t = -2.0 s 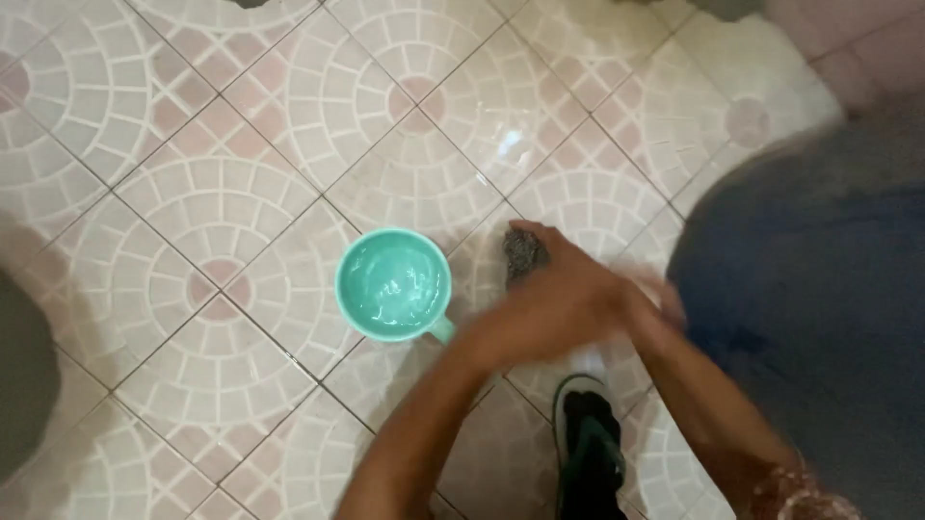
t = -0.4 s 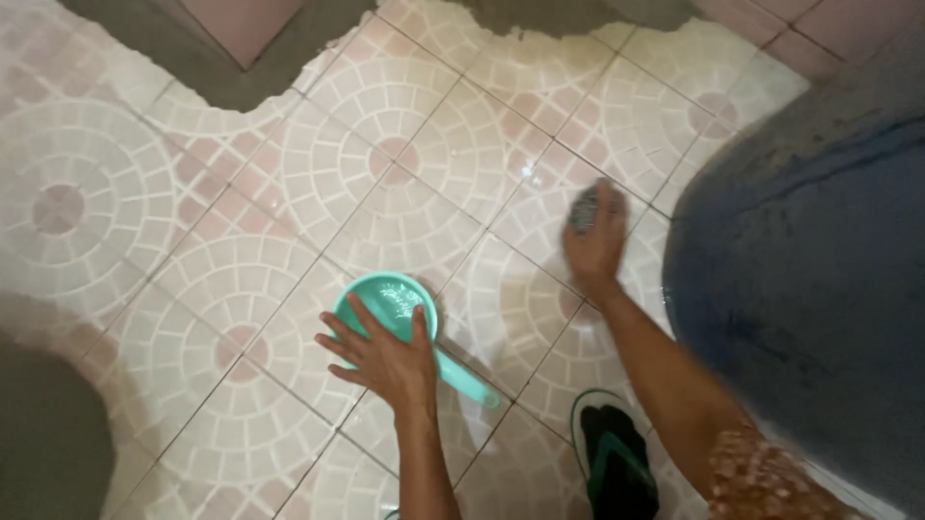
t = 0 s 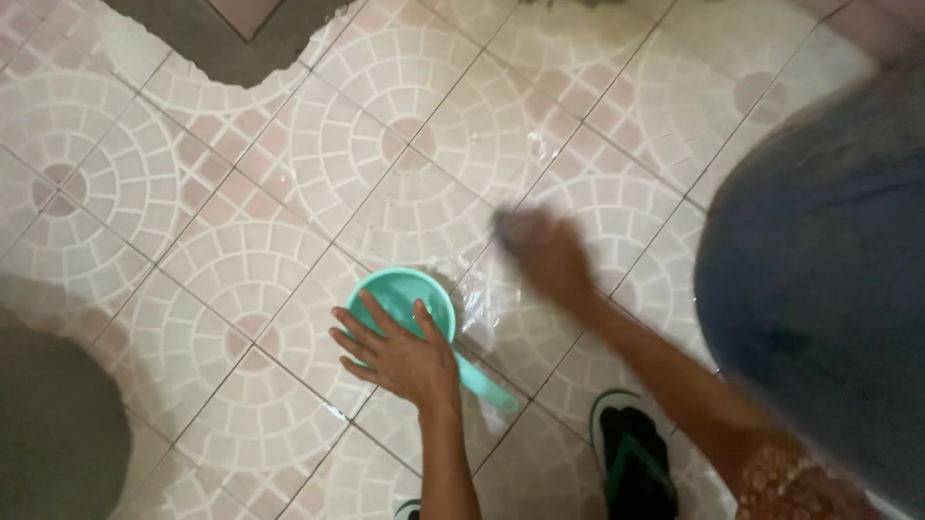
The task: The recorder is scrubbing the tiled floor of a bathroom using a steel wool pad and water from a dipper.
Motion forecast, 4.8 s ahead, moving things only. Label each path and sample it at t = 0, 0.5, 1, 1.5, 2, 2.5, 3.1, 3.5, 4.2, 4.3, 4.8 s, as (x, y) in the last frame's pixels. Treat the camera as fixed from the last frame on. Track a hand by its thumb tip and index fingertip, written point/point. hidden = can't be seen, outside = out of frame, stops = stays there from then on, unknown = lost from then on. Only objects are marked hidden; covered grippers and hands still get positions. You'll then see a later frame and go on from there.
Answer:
turquoise plastic water dipper: (402, 319) (402, 319) (402, 319) (402, 319) (402, 319) (402, 319) (390, 273) (404, 220) (417, 211) (421, 208) (423, 206)
grey steel wool pad: (513, 234) (477, 306) (491, 307) (543, 221) (648, 170) (559, 230) (685, 150) (558, 203) (522, 207) (556, 199) (635, 171)
left hand: (421, 301)/(360, 293) (420, 303)/(364, 285) (423, 304)/(375, 287) (426, 305)/(384, 286) (421, 299)/(383, 282) (441, 314)/(380, 287) (447, 298)/(441, 241) (444, 252)/(456, 202) (443, 242)/(463, 190) stops
right hand: (520, 252)/(503, 223) (478, 303)/(468, 279) (510, 313)/(498, 282) (556, 226)/(555, 200) (617, 197)/(645, 145) (547, 269)/(550, 218) (655, 173)/(692, 131) (572, 218)/(577, 180) (528, 229)/(520, 182) (550, 220)/(550, 181) (628, 194)/(650, 144)

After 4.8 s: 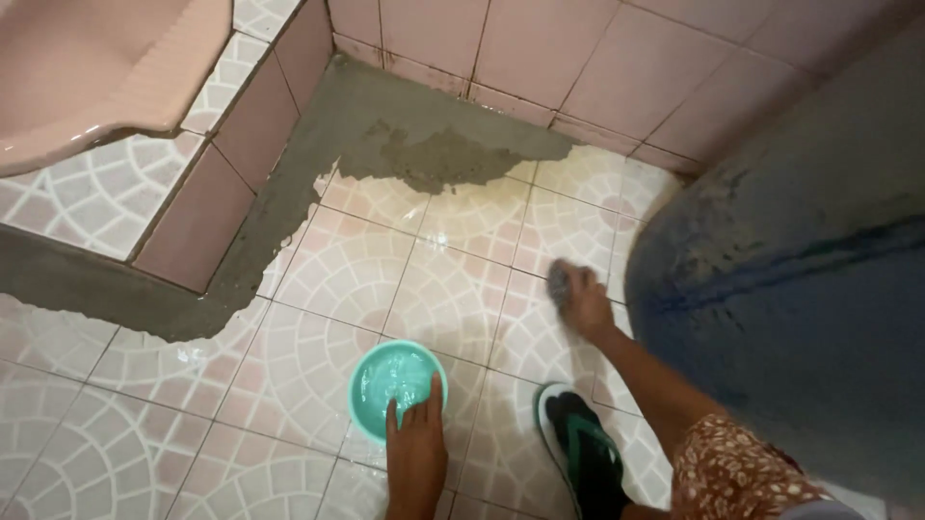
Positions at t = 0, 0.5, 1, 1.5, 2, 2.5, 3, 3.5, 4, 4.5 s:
turquoise plastic water dipper: (397, 393) (405, 398) (389, 426) (393, 411) (399, 435) (402, 423) (398, 432) (404, 428) (410, 423) (405, 409)
grey steel wool pad: (562, 285) (420, 249) (625, 169) (356, 287) (604, 179) (356, 314) (571, 182) (330, 308) (514, 198) (365, 306)
left hand: (427, 429)/(431, 374) (440, 429)/(442, 382) (431, 436)/(436, 400) (436, 441)/(431, 394) (431, 456)/(435, 421) (434, 464)/(439, 403) (428, 464)/(434, 409) (431, 467)/(439, 409) (437, 462)/(444, 397) (438, 444)/(436, 394)
right hand: (565, 303)/(564, 260) (437, 260)/(425, 236) (608, 183)/(623, 154) (365, 283)/(350, 266) (593, 196)/(609, 164) (378, 326)/(345, 299) (555, 189)/(566, 169) (335, 315)/(317, 297) (511, 205)/(516, 180) (363, 314)/(353, 307)

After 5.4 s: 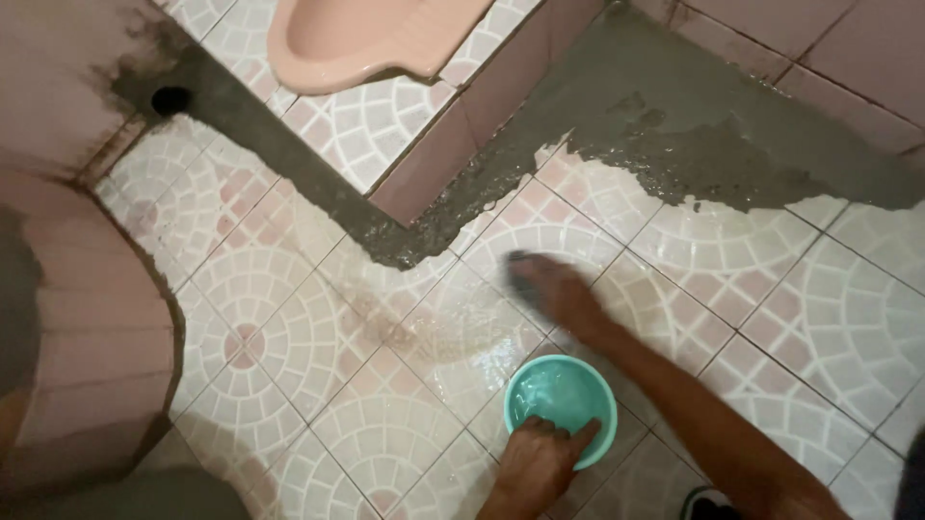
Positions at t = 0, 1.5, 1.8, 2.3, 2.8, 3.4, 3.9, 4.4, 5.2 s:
turquoise plastic water dipper: (559, 412) (565, 404) (551, 391) (550, 399) (534, 391) (525, 403) (503, 404) (507, 413) (510, 414)
grey steel wool pad: (526, 277) (573, 222) (570, 268) (686, 219) (903, 201) (593, 248) outside (469, 253) (505, 249)
left hand: (576, 465)/(597, 423) (576, 458)/(602, 415) (573, 447)/(597, 404) (564, 456)/(590, 408) (559, 435)/(576, 403) (551, 443)/(565, 414) (519, 452)/(536, 420) (533, 455)/(539, 431) (537, 456)/(536, 451)
right hand: (530, 294)/(522, 268) (582, 242)/(578, 218) (590, 284)/(576, 256) (698, 249)/(695, 222) (869, 231)/(890, 212) (597, 244)/(591, 229) outside (479, 250)/(485, 226) (526, 271)/(518, 246)

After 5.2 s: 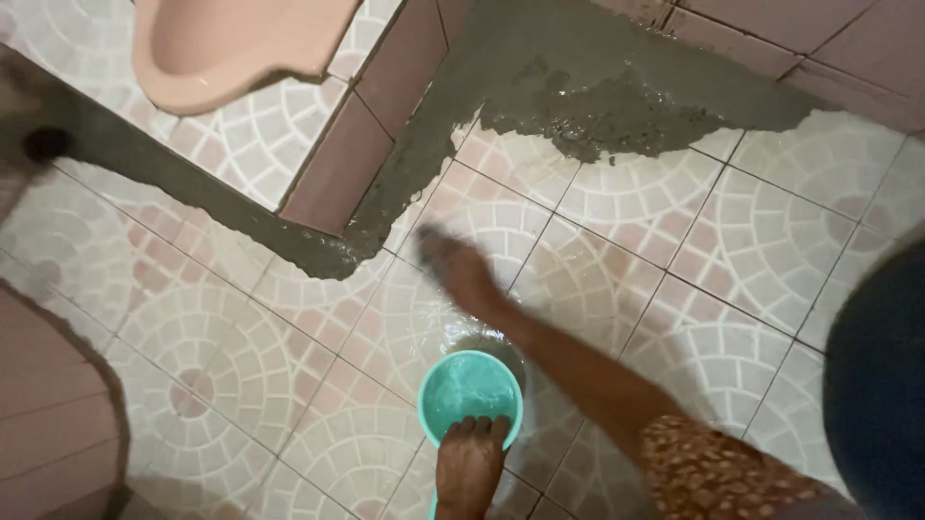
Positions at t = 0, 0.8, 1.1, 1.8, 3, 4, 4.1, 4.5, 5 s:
turquoise plastic water dipper: (470, 406) (464, 390) (464, 387) (462, 387) (459, 383) (466, 383) (466, 385) (471, 384) (461, 386)
grey steel wool pad: (434, 247) (552, 180) (445, 287) (407, 262) (551, 242) (633, 191) (618, 176) (393, 277) (651, 179)
left hand: (502, 441)/(500, 436) (503, 416)/(499, 412) stops
right hand: (459, 264)/(446, 242) (558, 188)/(549, 198) (454, 290)/(440, 265) (427, 262)/(420, 229) (548, 249)/(540, 236) (599, 206)/(609, 181) (584, 190)/(598, 163) (415, 289)/(383, 256) (618, 190)/(634, 160)

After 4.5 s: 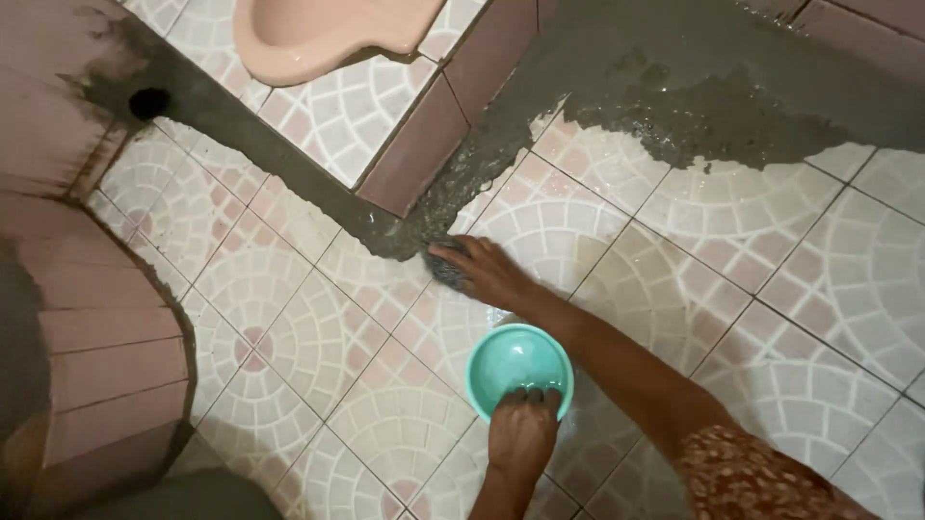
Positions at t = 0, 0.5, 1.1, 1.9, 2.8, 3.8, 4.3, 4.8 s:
turquoise plastic water dipper: (519, 378) (509, 380) (474, 381) (348, 454) (361, 461) (367, 460) (344, 452) (360, 459)
grey steel wool pad: (448, 263) (745, 182) (644, 226) (373, 227) (277, 238) (259, 258) (469, 400) (294, 273)
left hand: (551, 414)/(548, 407) (549, 414)/(544, 408) (501, 427)/(504, 418) (392, 468)/(384, 457) (392, 475)/(388, 463) (405, 475)/(399, 465) (389, 463)/(383, 459) (402, 468)/(394, 462)
right hand: (468, 276)/(441, 241) (704, 191)/(727, 159) (632, 243)/(629, 235) (386, 249)/(377, 205) (307, 248)/(269, 256) (287, 275)/(252, 275) (497, 407)/(452, 414) (327, 284)/(289, 282)

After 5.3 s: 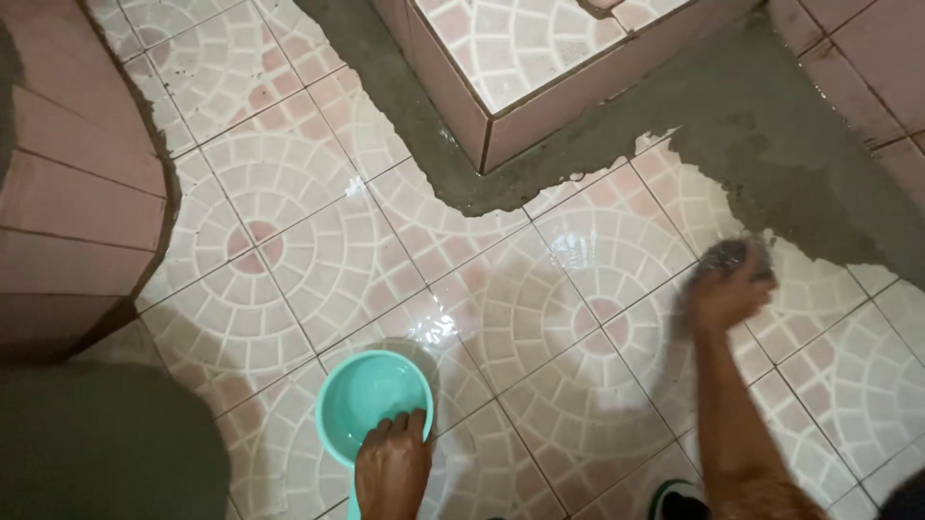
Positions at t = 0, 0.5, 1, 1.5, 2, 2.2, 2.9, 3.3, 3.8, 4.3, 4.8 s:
turquoise plastic water dipper: (374, 410) (379, 407) (368, 409) (373, 409) (367, 422) (357, 425) (378, 398) (422, 398) (438, 393) (431, 392) (464, 377)
grey steel wool pad: (731, 261) (500, 236) (674, 289) (636, 310) (496, 326) (403, 346) (538, 280) (777, 305) (645, 294) (681, 218) (836, 318)
left hand: (428, 434)/(418, 424) (427, 435)/(420, 422) (425, 428)/(417, 426) (406, 463)/(377, 436) (386, 502)/(403, 490) (382, 505)/(395, 495) (401, 478)/(410, 483) (433, 465)/(407, 447) (510, 413)/(476, 353) (482, 400)/(463, 349) (508, 409)/(505, 360)
right hand: (695, 255)/(711, 236) (503, 247)/(503, 218) (672, 301)/(680, 284) (631, 329)/(636, 308) (499, 334)/(499, 317) (407, 372)/(398, 339) (532, 300)/(525, 275) (753, 305)/(776, 288) (645, 305)/(638, 282) (688, 234)/(693, 214) (808, 323)/(829, 302)

